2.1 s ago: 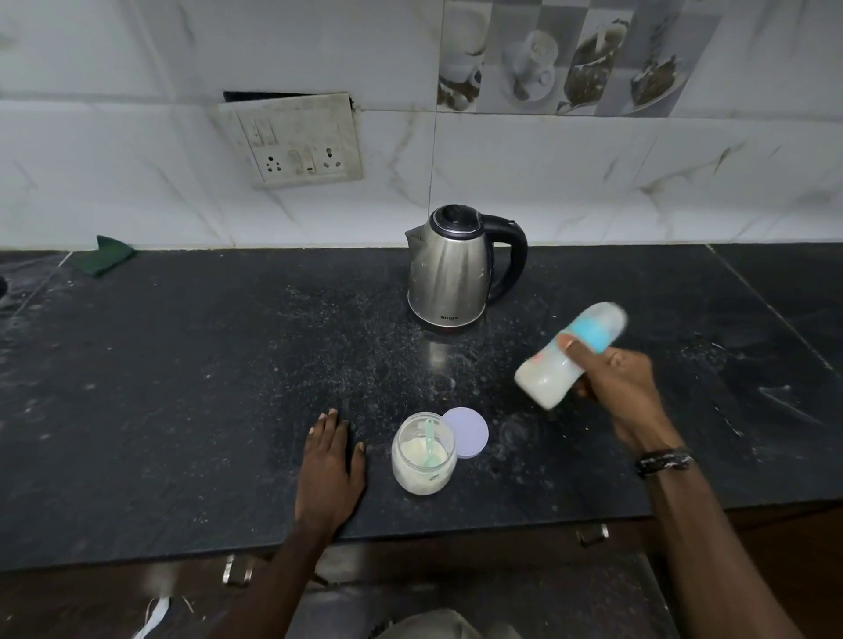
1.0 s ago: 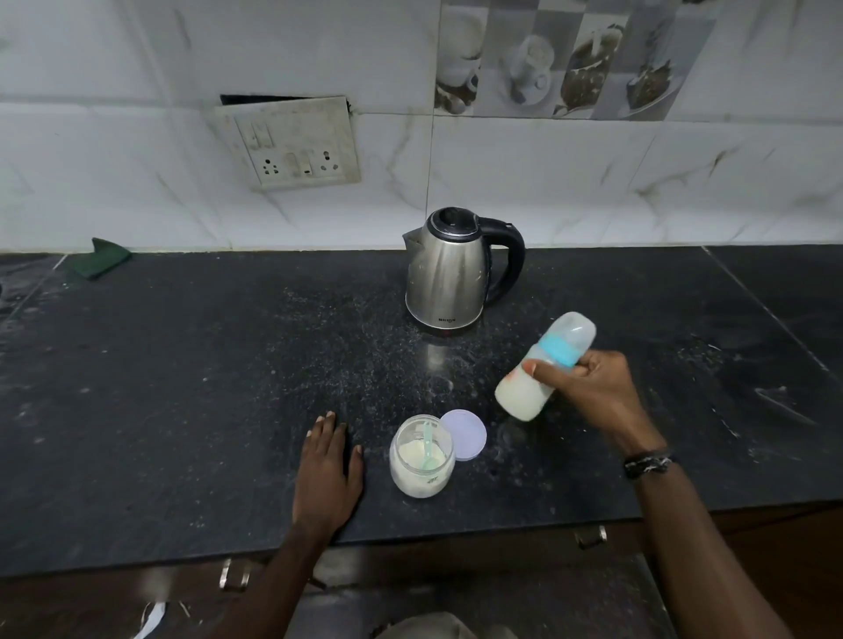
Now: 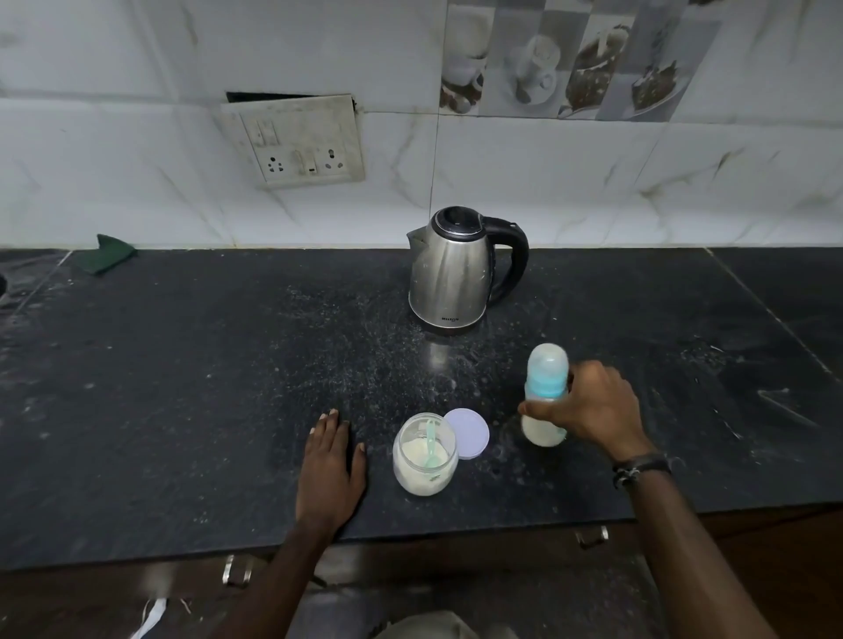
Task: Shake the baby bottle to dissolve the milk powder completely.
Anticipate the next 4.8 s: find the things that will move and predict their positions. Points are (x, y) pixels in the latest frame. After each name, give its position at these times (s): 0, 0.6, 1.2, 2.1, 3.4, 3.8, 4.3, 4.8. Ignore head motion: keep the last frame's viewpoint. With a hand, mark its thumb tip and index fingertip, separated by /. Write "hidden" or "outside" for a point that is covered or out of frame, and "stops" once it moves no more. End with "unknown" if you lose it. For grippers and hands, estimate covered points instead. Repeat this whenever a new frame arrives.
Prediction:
baby bottle with blue collar: (545, 394) (555, 402) (550, 392) (549, 397) (560, 393) (559, 399) (563, 385) (551, 392)
right hand: (519, 401)/(550, 385) (530, 408)/(557, 396) (533, 404)/(551, 388) (532, 413)/(548, 387) (540, 408)/(566, 388) (537, 408)/(565, 387) (547, 406)/(559, 376) (542, 417)/(543, 386)

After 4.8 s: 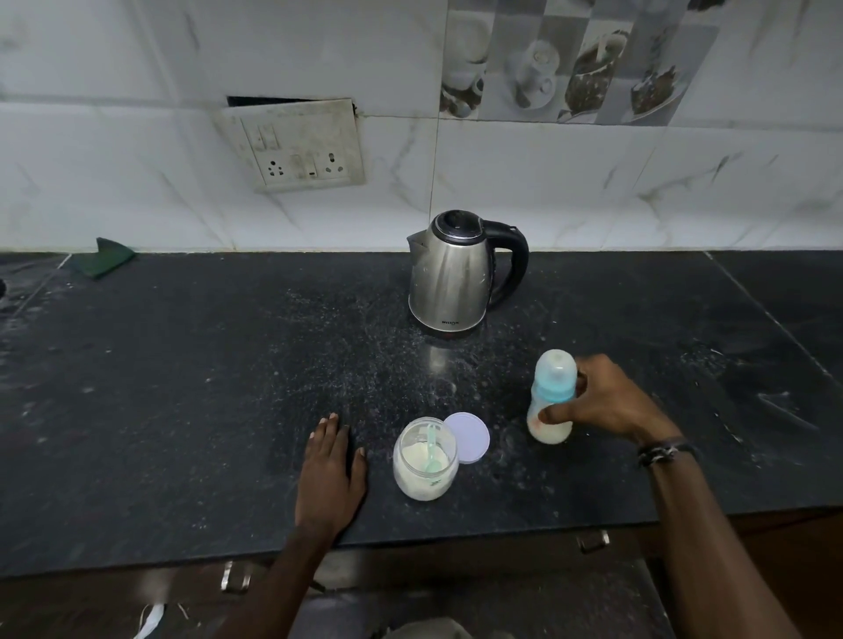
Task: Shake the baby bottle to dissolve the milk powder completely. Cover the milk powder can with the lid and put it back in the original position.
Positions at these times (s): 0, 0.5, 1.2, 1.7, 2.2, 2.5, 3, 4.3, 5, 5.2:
baby bottle with blue collar: (552, 397) (552, 407) (556, 402) (550, 403) (551, 398) (554, 404) (545, 371) (497, 327) stops
left hand: (359, 451)/(346, 434) (359, 451)/(346, 435) (359, 451)/(346, 435) (360, 452)/(347, 435) (359, 451)/(346, 435) (359, 451)/(346, 434) (360, 451)/(347, 434) (358, 450)/(348, 432) (429, 495)/(381, 421) (443, 510)/(392, 418)
right hand: (544, 422)/(544, 390) (532, 420)/(542, 393) (531, 408)/(553, 390) (527, 408)/(554, 398) (536, 408)/(549, 390) (534, 409)/(551, 395) (527, 387)/(545, 366) (477, 348)/(508, 341) (451, 465)/(438, 420) (448, 457)/(446, 428)

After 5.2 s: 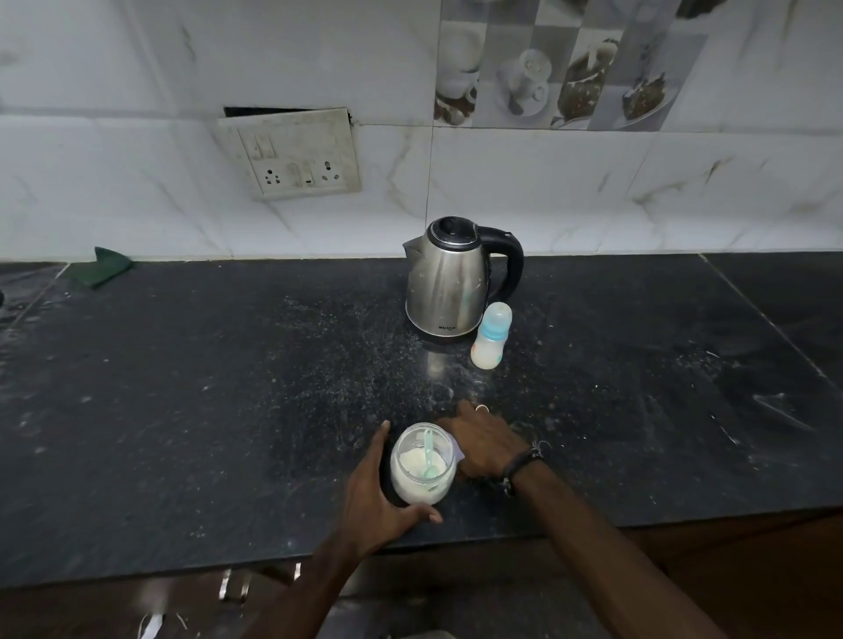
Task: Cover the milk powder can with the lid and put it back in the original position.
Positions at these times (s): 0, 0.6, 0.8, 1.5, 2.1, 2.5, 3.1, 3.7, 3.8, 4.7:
clear jar of milk powder: (423, 466) (425, 463) (423, 467) (420, 472) (419, 472) (419, 472) (419, 473) (421, 470) (418, 452) (426, 350)
round lavender lid: (460, 448) (444, 395) (434, 420) (423, 453) (421, 450) (423, 452) (419, 444) (421, 449) (422, 429) (429, 325)
left hand: (440, 516)/(390, 424) (446, 501)/(413, 435) (447, 503)/(414, 435) (445, 504)/(409, 441) (445, 500)/(411, 436) (445, 504)/(408, 439) (441, 501)/(414, 452) (447, 499)/(416, 442) (444, 481)/(405, 423) (444, 373)/(397, 342)
right hand: (446, 462)/(443, 433) (435, 415)/(460, 398) (436, 444)/(445, 423) (430, 467)/(387, 431) (431, 451)/(447, 453) (439, 464)/(398, 422) (389, 476)/(425, 455) (395, 413)/(438, 416) (414, 400)/(453, 410) (456, 434)/(477, 433)

